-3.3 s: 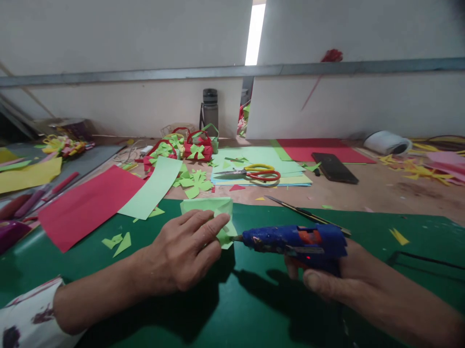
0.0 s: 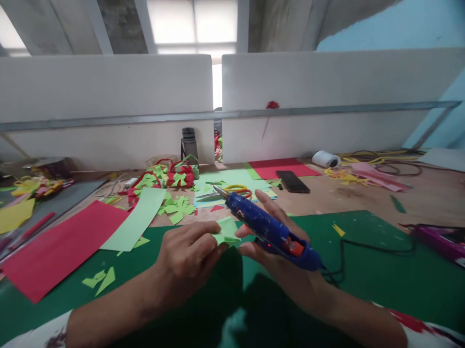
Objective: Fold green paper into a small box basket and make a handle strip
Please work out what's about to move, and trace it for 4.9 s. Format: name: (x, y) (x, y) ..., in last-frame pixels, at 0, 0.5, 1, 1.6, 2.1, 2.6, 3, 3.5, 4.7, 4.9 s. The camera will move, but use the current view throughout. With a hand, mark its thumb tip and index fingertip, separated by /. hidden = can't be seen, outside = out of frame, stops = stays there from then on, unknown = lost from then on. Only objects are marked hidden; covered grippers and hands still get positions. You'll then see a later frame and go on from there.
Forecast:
blue hot glue gun: (270, 230) (273, 230) (276, 228) (269, 234) (256, 218) (267, 192) (268, 196) (255, 201) (250, 232) (250, 232)
folded light green paper: (226, 233) (229, 245) (234, 243) (234, 241) (227, 238) (216, 235) (215, 236) (184, 238) (188, 243) (179, 248)
left hand: (222, 243)/(215, 253) (231, 238)/(229, 237) (234, 236)/(238, 244) (233, 236)/(241, 242) (227, 225)/(233, 233) (174, 216)/(178, 218) (198, 251)/(193, 240) (167, 233)/(171, 236) (173, 258)/(183, 259) (174, 266)/(177, 229)
right hand: (242, 240)/(255, 192) (245, 233)/(252, 194) (246, 234)/(256, 196) (246, 236)/(253, 194) (235, 225)/(240, 193) (240, 205)/(244, 205) (240, 209)/(242, 207) (250, 212)/(251, 192) (209, 247)/(201, 211) (205, 241)/(195, 209)

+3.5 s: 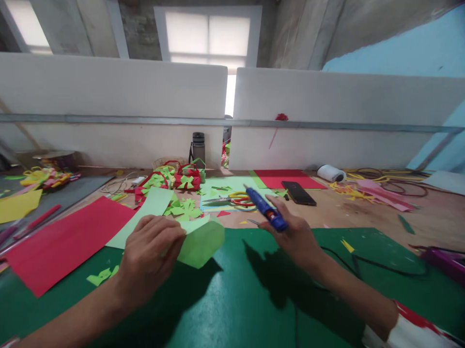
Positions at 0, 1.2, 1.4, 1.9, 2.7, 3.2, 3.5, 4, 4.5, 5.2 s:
blue hot glue gun: (267, 210) (251, 239) stops
folded light green paper: (199, 242) (202, 246) (195, 251) (192, 254) (178, 260) (189, 270) (192, 275) (193, 274) (194, 279) (202, 281)
left hand: (182, 235)/(187, 238) (188, 261)/(199, 263) (193, 269)/(196, 231) (192, 240)/(205, 203) (193, 244)/(191, 239) (196, 255)/(187, 251) (198, 263)/(190, 269) (197, 262)/(191, 274) (208, 249)/(194, 266) (212, 265)/(200, 268)
right hand: (262, 221)/(262, 200) (221, 253)/(215, 216) (219, 246)/(211, 212) (215, 244)/(203, 212) (205, 244)/(209, 250) (200, 236)/(204, 248) (200, 238)/(199, 250) (206, 266)/(201, 220) (212, 285)/(202, 263) (217, 277)/(208, 264)

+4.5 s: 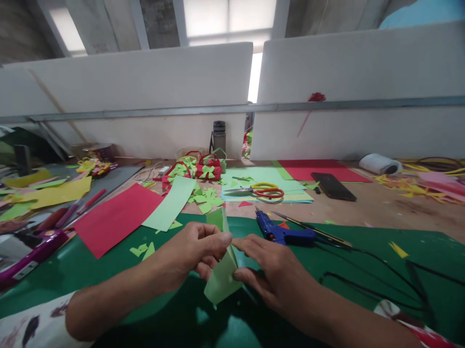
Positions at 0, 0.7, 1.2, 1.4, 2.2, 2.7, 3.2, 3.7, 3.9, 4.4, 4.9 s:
folded light green paper: (222, 263) (229, 266) (236, 264) (242, 256) (242, 256) (238, 256) (241, 252) (241, 261) (241, 261) (244, 270) (241, 266)
left hand: (236, 237)/(221, 251) (239, 253)/(226, 254) (241, 248)/(226, 249) (245, 247)/(234, 251) (244, 251)/(240, 261) (244, 262)/(242, 267) (236, 263)/(230, 281) (229, 242)/(238, 247) (230, 247)/(240, 250) (233, 256)/(247, 259) (229, 251)/(242, 258)
right hand: (238, 271)/(227, 250) (244, 264)/(235, 251) (241, 344)/(251, 272) (253, 274)/(248, 250) (261, 265)/(248, 245) (261, 264)/(247, 246) (266, 260)/(256, 251) (264, 285)/(245, 266) (267, 286)/(245, 268) (266, 277)/(245, 268) (264, 286)/(245, 273)

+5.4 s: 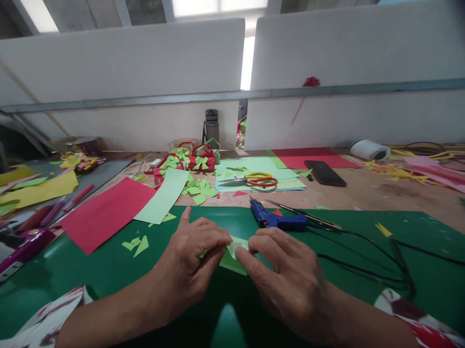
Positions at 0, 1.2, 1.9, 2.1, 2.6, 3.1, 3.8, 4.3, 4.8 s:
folded light green paper: (234, 253) (238, 260) (235, 264) (233, 264) (231, 265) (225, 249) (220, 247) (224, 245) (225, 239)
left hand: (222, 242)/(236, 250) (226, 254)/(236, 260) (227, 246)/(234, 254) (222, 240)/(232, 249) (223, 242)/(234, 252) (204, 238)/(211, 242) (223, 246)/(219, 265) (219, 249)/(213, 263) (220, 256)/(226, 247)
right hand: (253, 263)/(237, 256) (258, 273)/(243, 268) (238, 284)/(233, 269) (260, 283)/(243, 254) (239, 253)/(236, 259) (246, 245)/(238, 253) (241, 247)/(232, 254) (244, 247)/(236, 258) (244, 246)/(236, 255)

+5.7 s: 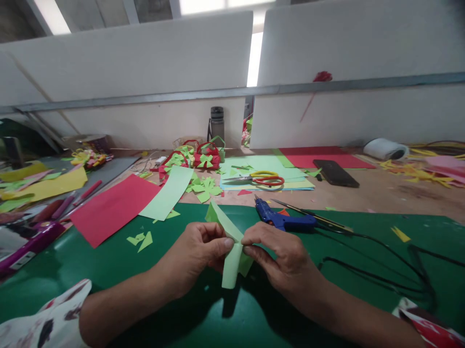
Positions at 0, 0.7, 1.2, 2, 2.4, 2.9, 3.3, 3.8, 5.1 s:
left hand: (240, 242)/(235, 249) (239, 246)/(226, 245) (231, 248)/(231, 247) (231, 256)/(235, 251) (229, 255)/(237, 254) (232, 257)/(238, 258) (231, 259)/(242, 259) (229, 256)/(235, 259) (227, 254)/(234, 262)
right hand: (247, 246)/(242, 253) (243, 249)/(243, 255) (248, 245)/(251, 256) (246, 246)/(248, 257) (247, 247)/(252, 261) (244, 252)/(242, 257) (242, 250)/(243, 260) (245, 247)/(243, 259) (250, 253)/(237, 262)

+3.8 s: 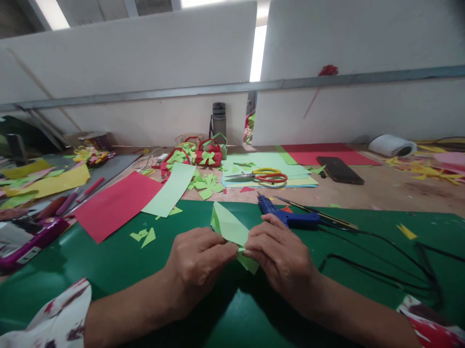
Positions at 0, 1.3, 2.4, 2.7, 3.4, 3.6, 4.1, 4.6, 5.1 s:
folded light green paper: (234, 235) (233, 238) (239, 235) (238, 229) (230, 210) (227, 210) (225, 216) (229, 225) (228, 223)
left hand: (233, 252)/(239, 256) (231, 250)/(238, 258) (225, 244)/(232, 255) (230, 240)/(235, 254) (227, 226)/(233, 239) (228, 230)/(234, 241) (226, 234)/(234, 246) (223, 225)/(227, 237) (220, 222)/(226, 233)
right hand: (249, 244)/(247, 255) (255, 250)/(241, 258) (257, 246)/(248, 254) (257, 241)/(247, 251) (240, 223)/(236, 227) (238, 226)/(234, 231) (234, 228)/(237, 237) (238, 227)/(240, 237) (241, 229)/(242, 226)

